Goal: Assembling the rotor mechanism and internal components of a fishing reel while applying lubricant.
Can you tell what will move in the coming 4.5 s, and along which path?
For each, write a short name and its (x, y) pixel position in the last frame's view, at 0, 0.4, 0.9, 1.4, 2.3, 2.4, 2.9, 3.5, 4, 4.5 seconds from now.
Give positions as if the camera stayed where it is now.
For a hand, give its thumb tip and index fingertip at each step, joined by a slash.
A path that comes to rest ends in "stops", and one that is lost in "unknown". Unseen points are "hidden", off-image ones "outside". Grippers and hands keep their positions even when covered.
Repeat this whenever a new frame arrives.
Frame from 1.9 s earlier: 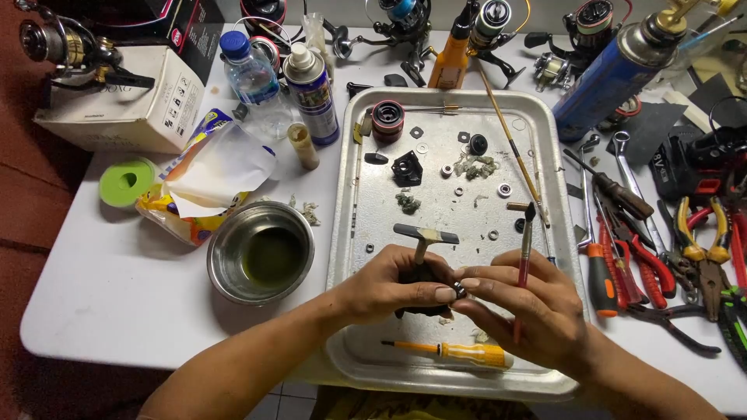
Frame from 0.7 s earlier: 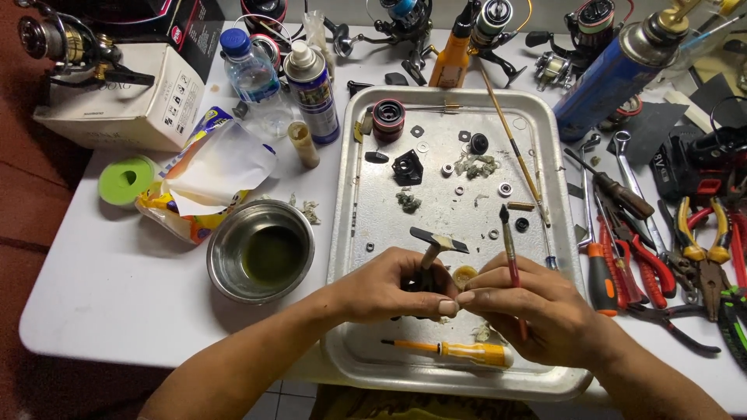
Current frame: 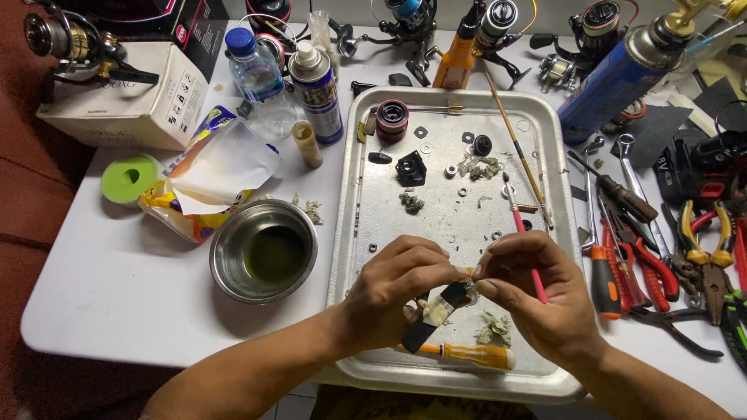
black fishing reel body: (430, 313) (434, 313) (394, 240) (406, 247) (412, 251) (410, 248) (408, 248) (409, 249) (411, 251) (415, 255)
small red-handled brush: (524, 241) (516, 246) (545, 249) (514, 262) (545, 260) (537, 259) (545, 263) (534, 287) (541, 290) (545, 282)
small silver slider block: (469, 278) (468, 276) (433, 236) (445, 248) (453, 255) (451, 254) (452, 254) (452, 254) (452, 254) (456, 259)
left hand: (451, 291)/(461, 273) (454, 292)/(465, 272) (433, 248)/(433, 229) (452, 260)/(449, 238) (451, 267)/(450, 247) (450, 265)/(452, 247) (449, 264)/(451, 251) (450, 265)/(450, 249) (451, 264)/(451, 248) (454, 270)/(454, 248)
right hand: (486, 291)/(495, 256) (475, 289)/(483, 254) (569, 243)/(515, 240) (490, 255)/(493, 268) (577, 255)/(542, 258) (567, 259)/(534, 259) (577, 265)/(541, 263) (558, 305)/(529, 284) (560, 301)/(532, 286) (565, 290)/(534, 280)

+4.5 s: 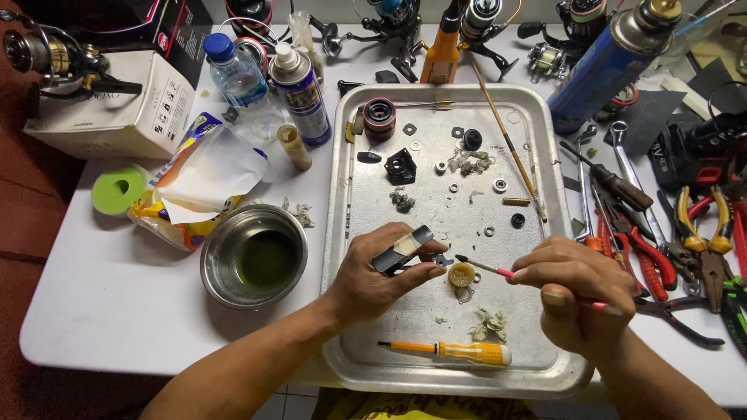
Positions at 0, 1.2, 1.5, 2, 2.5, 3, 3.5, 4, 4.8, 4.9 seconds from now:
black fishing reel body: (402, 257) (404, 261) (412, 276) (418, 287) (411, 273) (404, 260) (411, 264) (410, 274) (418, 271) (420, 269)
small red-handled brush: (531, 281) (528, 286) (533, 284) (532, 286) (526, 301) (552, 237) (490, 269) (498, 256) (509, 237) (521, 231)
small silver slider block: (442, 260) (445, 268) (448, 274) (453, 278) (448, 275) (445, 269) (442, 278) (449, 275) (455, 278) (465, 274)
left hand: (440, 271)/(441, 248) (443, 279)/(449, 250) (442, 284)/(451, 258) (449, 290)/(457, 270) (444, 286)/(450, 261) (441, 280)/(448, 260) (445, 290)/(446, 276) (434, 262)/(442, 258) (414, 281)/(434, 214) (414, 294)/(424, 198)
right hand: (550, 289)/(521, 279) (558, 296)/(523, 284) (566, 285)/(525, 282) (558, 282)/(521, 284) (546, 305)/(514, 298) (512, 269)/(502, 256) (461, 294)/(450, 279) (455, 293)/(457, 272) (466, 294)/(473, 260) (474, 286)/(480, 255)

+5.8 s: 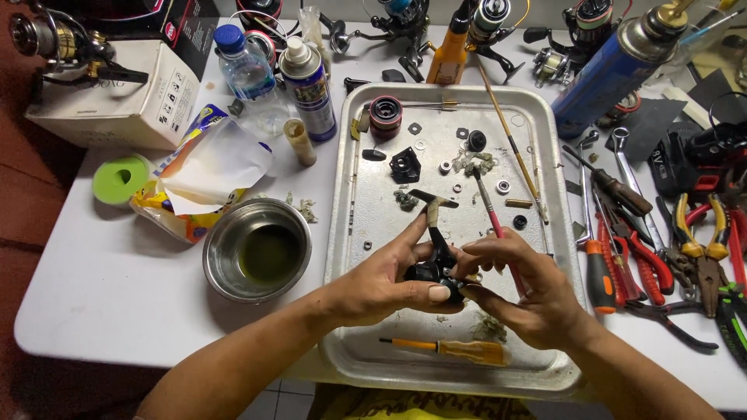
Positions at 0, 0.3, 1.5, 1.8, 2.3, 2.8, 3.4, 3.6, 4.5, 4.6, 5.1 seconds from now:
small red-handled brush: (497, 230) (495, 235) (484, 243) (506, 233) (516, 230) (493, 251) (482, 262) (482, 262) (478, 269) (476, 272) (468, 285)
small silver slider block: (460, 283) (458, 286) (444, 292) (442, 287) hidden hidden hidden hidden hidden hidden hidden
left hand: (440, 291)/(436, 198) (442, 284)/(436, 202) (432, 264)/(437, 210) (419, 292)/(437, 198) (437, 288)/(429, 187) (437, 256)/(468, 232) (436, 257)/(465, 236) (436, 257)/(466, 236) (436, 259)/(464, 246) (436, 259)/(464, 246) (438, 265)/(469, 248)
right hand: (467, 293)/(467, 249) (462, 298)/(464, 256) (457, 305)/(457, 263) (469, 298)/(475, 253) (477, 299)/(483, 253) (456, 300)/(463, 273) (456, 305)/(452, 275) (456, 306)/(451, 275) (456, 310)/(449, 284) (455, 311)/(446, 287) (460, 313)/(440, 297)

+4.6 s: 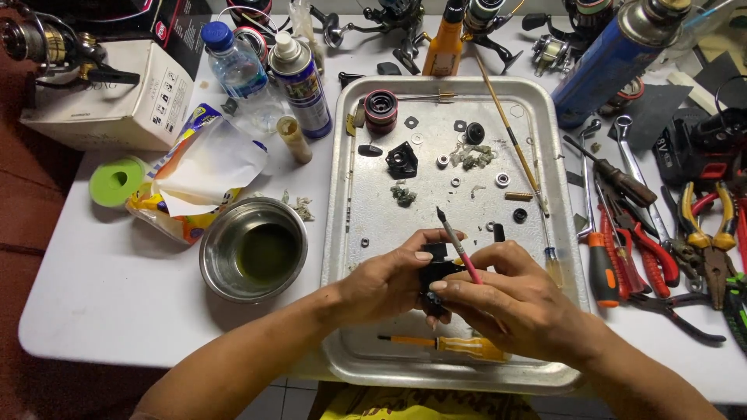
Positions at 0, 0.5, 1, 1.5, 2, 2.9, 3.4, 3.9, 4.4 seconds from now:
black fishing reel body: (435, 273) (436, 278) (436, 276) (416, 246) (414, 241) (357, 195) (373, 210) (376, 213) (381, 219)
small red-handled brush: (470, 268) (462, 281) (485, 258) (579, 226) (562, 241) (535, 220) (523, 218) (511, 276) (493, 283)
small silver slider block: hidden hidden hidden (411, 256) (413, 253) (359, 207) (372, 222) (373, 226) (379, 232)
left hand: (430, 256)/(460, 241) (432, 262)/(465, 243) (429, 257)/(461, 238) (388, 215)/(442, 211) (390, 208)/(438, 204) (318, 173)/(357, 146) (336, 179)/(382, 162) (339, 176)/(390, 169) (348, 180)/(400, 176)
right hand: (450, 308)/(440, 284) (454, 310)/(433, 294) (458, 311)/(457, 286) (615, 251)/(559, 211) (543, 249)/(533, 235) (526, 231)/(519, 209) (517, 228)/(512, 222) (499, 283)/(515, 288) (496, 306)/(509, 299)

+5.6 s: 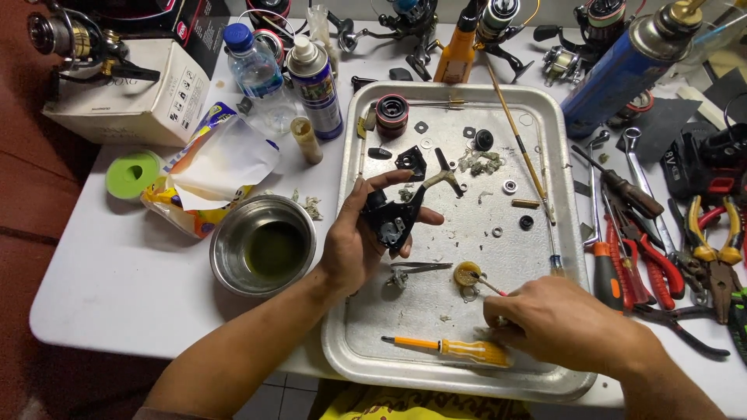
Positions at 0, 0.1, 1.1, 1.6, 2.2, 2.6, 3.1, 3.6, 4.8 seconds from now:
black fishing reel body: (392, 218) (392, 219) (354, 194) (350, 191) (312, 171) (315, 175) (319, 177) (330, 182) (333, 185)
small red-handled brush: (496, 292) (490, 286) (509, 305) stops
small silver slider block: (391, 231) (391, 231) (354, 208) (352, 206) (317, 186) (320, 189) (325, 190) (334, 197) (336, 199)
crumpled greasy tissue wad: (495, 323) (496, 322) (636, 182) (624, 190) (574, 211) (561, 219) (551, 213) (558, 201) (531, 220)
left hand: (361, 178)/(413, 178) (360, 177)/(412, 176) (307, 160)/(364, 145) (306, 157)/(363, 142) (254, 144)/(318, 118) (258, 146)/(321, 119) (265, 148)/(327, 123) (278, 150)/(340, 134) (280, 152)/(340, 135)
right hand: (495, 333)/(509, 331) (500, 330)/(502, 321) (634, 182)/(642, 188) (605, 191)/(619, 184) (580, 218)/(570, 201) (562, 213)/(567, 208) (547, 216)/(553, 198) (560, 201)/(559, 197) (541, 216)/(533, 202)

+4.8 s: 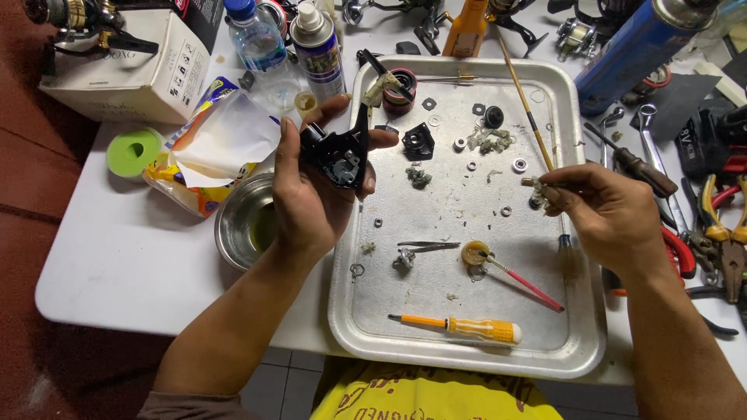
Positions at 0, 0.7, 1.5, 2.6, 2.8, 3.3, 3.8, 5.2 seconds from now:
black fishing reel body: (341, 156) (349, 161) (368, 170) (373, 174) (372, 174) (381, 177) (397, 186) (413, 202)
small silver slider block: (344, 171) (352, 175) (368, 184) (372, 188) (371, 188) (378, 191) (397, 200) hidden
crumpled greasy tissue wad: (543, 196) (560, 195) (534, 266) (534, 266) (534, 266) (534, 266) (534, 266) hidden
silver drive gear with shaft: (404, 260) (404, 260) (404, 260) (401, 256) (402, 257) (418, 245) (429, 198) (420, 196)
left hand: (287, 120)/(348, 104) (297, 124)/(359, 110) (327, 134)/(377, 123) (333, 141)/(384, 129) (333, 142)/(384, 129) (342, 145)/(392, 134) (363, 158)/(412, 148) (381, 174)/(432, 162)
right hand: (552, 193)/(544, 178) (551, 202)/(546, 183) (507, 227)/(505, 212) (415, 263)/(415, 249) (419, 265)/(419, 251) (434, 255)/(429, 243) (445, 205)/(449, 197) (430, 205)/(433, 196)

